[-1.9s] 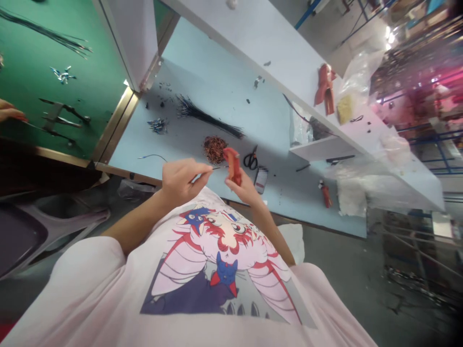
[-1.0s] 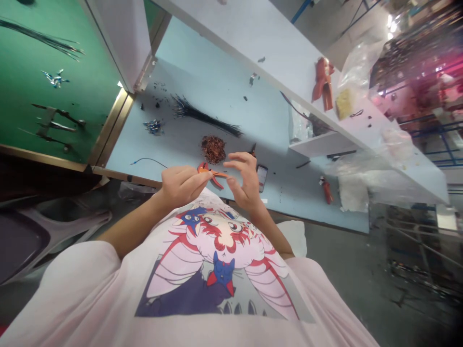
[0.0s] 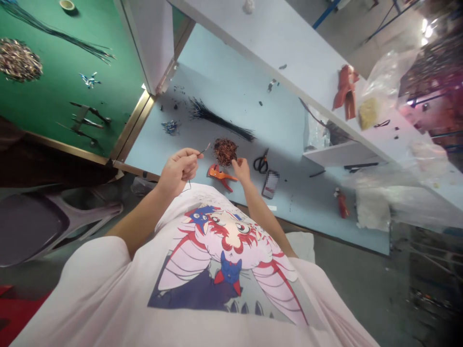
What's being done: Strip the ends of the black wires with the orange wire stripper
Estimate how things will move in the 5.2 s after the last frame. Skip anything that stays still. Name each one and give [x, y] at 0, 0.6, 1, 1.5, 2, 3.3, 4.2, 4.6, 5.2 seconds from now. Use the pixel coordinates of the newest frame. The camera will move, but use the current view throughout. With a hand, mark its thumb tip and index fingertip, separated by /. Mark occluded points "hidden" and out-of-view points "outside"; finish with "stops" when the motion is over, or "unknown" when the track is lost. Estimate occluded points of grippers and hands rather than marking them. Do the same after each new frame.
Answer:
orange wire stripper: [221, 176] [226, 169] [265, 162] [245, 174] [243, 175] [239, 164] [233, 179] [231, 174] [250, 170]
single black wire: [193, 161] [200, 157] [216, 167] [218, 173] [221, 177] [196, 155] [190, 182] [186, 167] [204, 162]
left hand: [199, 157]/[199, 157] [207, 158]/[206, 156] [225, 168]/[224, 168] [233, 175]/[233, 172] [234, 177]/[238, 177] [204, 154]/[204, 157] [190, 183]/[188, 186] [192, 166]/[191, 167] [208, 164]/[207, 163]
right hand: [230, 162]/[230, 162] [227, 180]/[228, 175] [257, 176]/[237, 171] [253, 196]/[232, 186] [253, 204]/[234, 191] [233, 173]/[234, 172] [208, 175]/[207, 174] [228, 179]/[236, 173] [243, 181]/[236, 177]

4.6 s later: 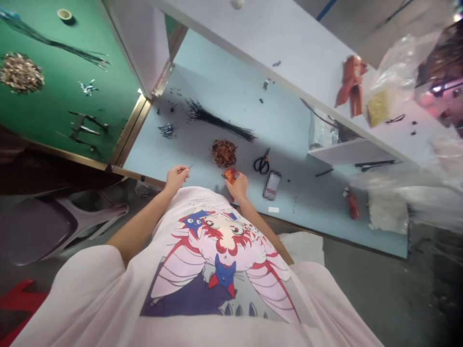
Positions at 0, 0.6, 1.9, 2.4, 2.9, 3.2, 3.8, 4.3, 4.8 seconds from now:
orange wire stripper: [230, 176] [247, 173] [236, 193] [237, 191] [237, 193] [239, 193] [241, 192] [241, 192] [243, 188]
single black wire: [184, 171] [198, 167] [175, 178] [178, 177] [185, 187] [186, 188] [185, 184] [196, 180] [190, 179]
left hand: [190, 170]/[189, 170] [202, 169]/[201, 168] [203, 182]/[209, 180] [205, 181]/[212, 178] [207, 181]/[210, 179] [208, 181]/[210, 181] [205, 181]/[209, 182] [208, 181]/[204, 185] [211, 179]/[212, 178]
right hand: [227, 181]/[236, 174] [240, 185]/[233, 181] [231, 212]/[222, 204] [230, 209]/[224, 209] [235, 218]/[224, 209] [232, 214]/[226, 211] [233, 212]/[228, 212] [233, 211]/[231, 215] [238, 204]/[233, 209]

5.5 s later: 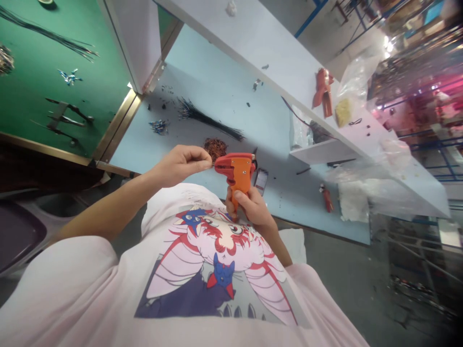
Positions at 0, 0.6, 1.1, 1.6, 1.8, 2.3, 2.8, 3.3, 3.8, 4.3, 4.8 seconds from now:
orange wire stripper: [239, 174] [238, 175] [238, 179] [212, 178] [209, 178] [213, 178] [213, 178] [207, 177] [237, 174] [243, 178] [243, 178]
single black wire: [195, 162] [193, 165] [196, 170] [174, 173] [172, 176] [181, 176] [171, 164] [178, 161] [196, 165] [198, 172] [199, 173]
left hand: [212, 164]/[209, 169] [210, 165]/[210, 169] [212, 171]/[207, 174] [200, 177]/[202, 177] [200, 177]/[203, 177] [206, 176]/[207, 178] [186, 163]/[186, 166] [191, 158]/[192, 161] [210, 163]/[211, 163] [214, 167]/[216, 167] [215, 168]/[217, 168]
right hand: [234, 192]/[230, 199] [236, 194]/[228, 197] [235, 199]/[228, 202] [216, 184]/[220, 176] [211, 185]/[215, 178] [224, 178]/[222, 174] [256, 159]/[253, 160] [211, 188]/[213, 178] [239, 190]/[227, 180] [246, 200]/[230, 187] [244, 198]/[232, 190]

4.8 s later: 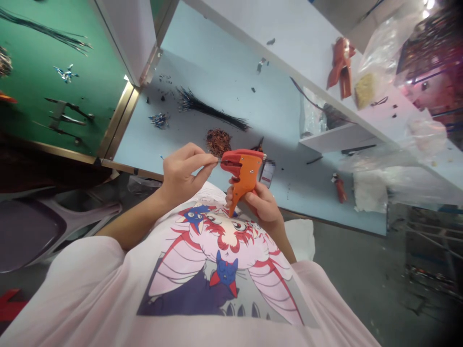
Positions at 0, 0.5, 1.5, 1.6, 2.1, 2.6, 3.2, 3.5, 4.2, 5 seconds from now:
left hand: [215, 164]/[217, 163] [214, 163]/[216, 163] [217, 167]/[212, 172] [217, 168]/[211, 173] [214, 166]/[215, 167] stops
right hand: [247, 194]/[234, 185] [245, 194]/[235, 189] [244, 204]/[234, 193] [243, 202]/[234, 194] [245, 196]/[237, 194] stops

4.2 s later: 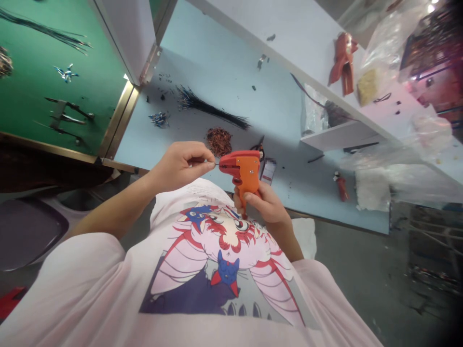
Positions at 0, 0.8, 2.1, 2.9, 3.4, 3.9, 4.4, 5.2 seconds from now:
orange wire stripper: [245, 173] [244, 173] [244, 171] [240, 174] [240, 173] [244, 168] [241, 160] [214, 166]
single black wire: [199, 162] [201, 160] [200, 159] [199, 161] [200, 160] [198, 164] [192, 161] [190, 167]
right hand: [243, 194]/[238, 193] [244, 196]/[238, 193] [244, 192]/[236, 191] [244, 196]/[236, 192] [242, 195]/[236, 194] [244, 189]/[243, 195] [234, 175]/[234, 167] [228, 169]/[227, 164]

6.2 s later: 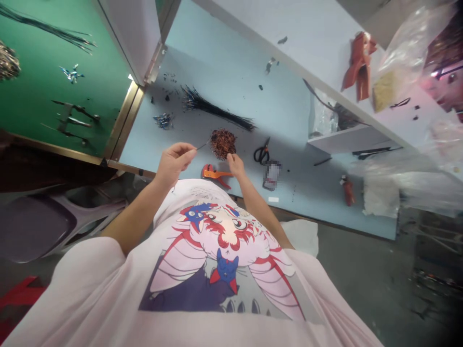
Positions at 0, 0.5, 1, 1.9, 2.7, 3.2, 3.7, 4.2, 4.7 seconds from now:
orange wire stripper: [216, 174] [219, 175] [250, 186] [252, 190] [251, 192] [248, 194] [249, 187] [248, 190] [245, 191]
single black wire: [186, 153] [192, 153] [197, 164] [196, 171] [201, 170] [200, 173] [195, 170] [197, 167] [200, 170]
left hand: [197, 153]/[194, 152] [204, 150]/[201, 150] [215, 164]/[215, 163] [214, 170]/[217, 171] [217, 173]/[215, 176] [221, 177]/[214, 179] [213, 171]/[214, 170] [212, 168]/[213, 170] [218, 174]/[214, 175]
right hand: [228, 157]/[226, 162] [219, 179]/[220, 172] [250, 188]/[230, 182] [254, 200]/[236, 195] [256, 206]/[235, 201] [252, 209]/[237, 205] [253, 199]/[237, 199] [252, 203]/[236, 199] [248, 205]/[236, 202]

